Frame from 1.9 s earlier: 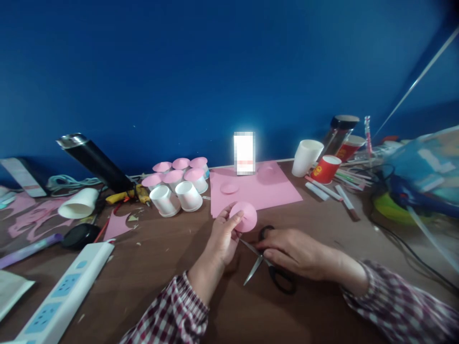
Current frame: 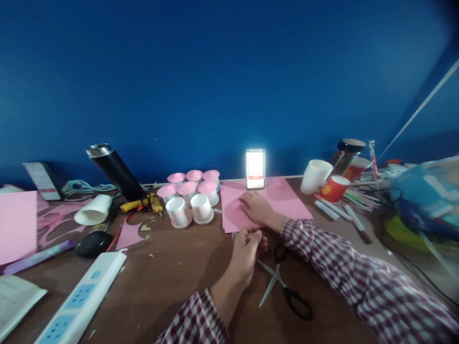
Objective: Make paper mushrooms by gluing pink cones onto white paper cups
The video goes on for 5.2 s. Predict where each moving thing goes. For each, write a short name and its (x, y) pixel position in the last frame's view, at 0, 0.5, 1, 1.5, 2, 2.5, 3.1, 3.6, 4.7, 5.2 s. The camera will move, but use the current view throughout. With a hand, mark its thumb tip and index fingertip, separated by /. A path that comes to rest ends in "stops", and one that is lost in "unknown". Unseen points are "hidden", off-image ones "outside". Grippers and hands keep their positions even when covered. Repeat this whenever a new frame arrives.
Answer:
pink paper cone: (277, 190) (277, 190) (277, 188) (277, 187) (282, 212) (272, 231) (266, 233) (264, 231) (263, 234) (262, 239)
left hand: (264, 229)/(260, 229) (264, 230)/(259, 228) (265, 228)/(259, 227) (265, 229)/(259, 228) (262, 227)/(261, 225) (269, 231)/(266, 234) (262, 227)/(265, 224) (260, 226)/(263, 224) (269, 233)/(271, 227) (268, 232)/(271, 230)
right hand: (241, 204)/(239, 198) (240, 202)/(239, 202) (276, 187)/(276, 183) (276, 185)/(276, 181) (279, 211)/(275, 201) (276, 239)/(274, 216) (278, 236)/(274, 223) (279, 236)/(274, 220) stops

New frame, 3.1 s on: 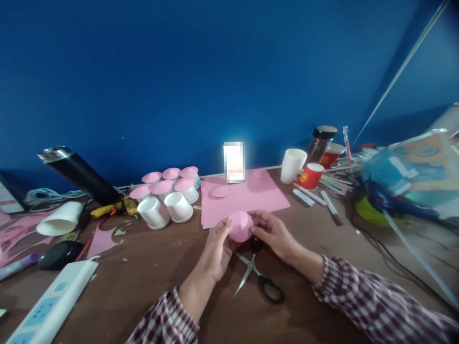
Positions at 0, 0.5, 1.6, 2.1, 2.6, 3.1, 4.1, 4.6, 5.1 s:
black-handled scissors: (253, 266) (253, 266) (253, 266) (253, 266) (254, 266) (253, 264) (252, 226) (258, 220) (258, 220)
pink paper cone: (240, 226) (239, 225) (239, 227) (239, 231) (232, 224) (230, 224) (228, 226) (238, 233) (236, 230)
left hand: (233, 220)/(239, 217) (231, 220)/(236, 217) (240, 226)/(244, 220) (239, 225)/(244, 222) (231, 220)/(230, 219) (227, 219)/(225, 217) (227, 219)/(224, 217) (239, 224)/(240, 222) (243, 228)/(230, 213)
right hand: (250, 228)/(248, 215) (251, 228)/(248, 213) (251, 229)/(250, 210) (251, 230)/(250, 211) (258, 268)/(254, 249) (272, 263)/(260, 254) (252, 240)/(243, 226) (252, 232)/(250, 217) (249, 233)/(250, 216)

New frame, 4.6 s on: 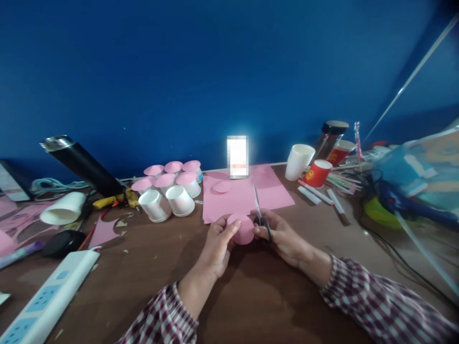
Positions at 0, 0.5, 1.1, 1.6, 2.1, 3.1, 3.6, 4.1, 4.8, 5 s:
black-handled scissors: (261, 217) (261, 216) (252, 228) stops
pink paper cone: (241, 228) (239, 226) (227, 218) stops
left hand: (241, 219)/(243, 218) (246, 224)/(232, 209) (234, 215)/(220, 202) stops
right hand: (255, 229)/(253, 213) (252, 229)/(253, 212) (247, 238)/(240, 227) (247, 239)/(238, 232) stops

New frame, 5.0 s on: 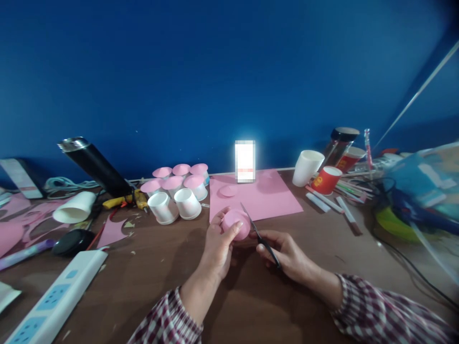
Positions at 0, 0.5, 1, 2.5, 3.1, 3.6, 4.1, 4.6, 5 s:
left hand: (242, 220)/(229, 207) (241, 220)/(229, 207) (241, 220)/(228, 208) (239, 218)/(226, 207) (238, 217)/(226, 207) (238, 217)/(225, 206) (236, 217)/(225, 206) stops

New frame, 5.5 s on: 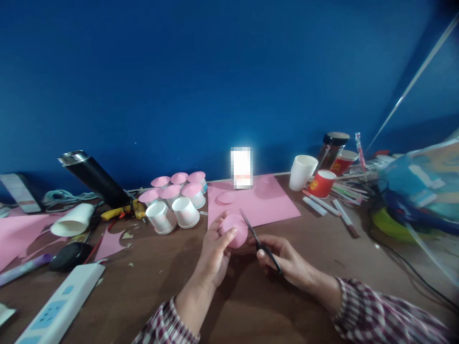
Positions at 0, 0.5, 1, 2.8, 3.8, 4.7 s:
black-handled scissors: (258, 243) (258, 243) (258, 242) (264, 264) (259, 286) (259, 286)
left hand: (237, 227)/(227, 211) (240, 228)/(230, 212) (239, 229)/(230, 213) (230, 222)/(224, 211) (225, 220)/(222, 211) (231, 223)/(227, 214)
right hand: (258, 252)/(249, 248) (258, 252)/(247, 248) (258, 252)/(247, 247) (282, 271)/(268, 260) (262, 242)/(253, 240) (273, 237)/(270, 235)

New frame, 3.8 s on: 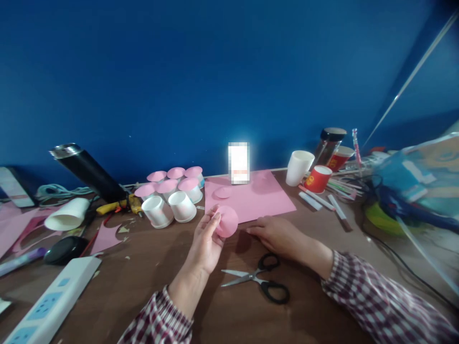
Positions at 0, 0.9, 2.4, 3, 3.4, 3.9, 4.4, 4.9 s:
pink paper cone: (226, 221) (230, 224) (223, 192) stops
pink paper cone: (263, 183) (263, 183) (263, 183) (263, 183) (263, 183) (263, 183) (263, 180) (259, 205)
left hand: (221, 213)/(218, 205) (227, 216)/(223, 208) (250, 242)/(255, 236) (250, 244)/(256, 238) (250, 244)/(256, 237) (251, 243)/(255, 236) (251, 243)/(254, 237) (246, 231)/(240, 218)
right hand: (258, 235)/(249, 233) (269, 230)/(266, 229) (229, 190)/(231, 184) (225, 190)/(223, 188) (225, 193)/(223, 191) (242, 190)/(240, 186) (257, 183)/(257, 178) (253, 209)/(253, 193)

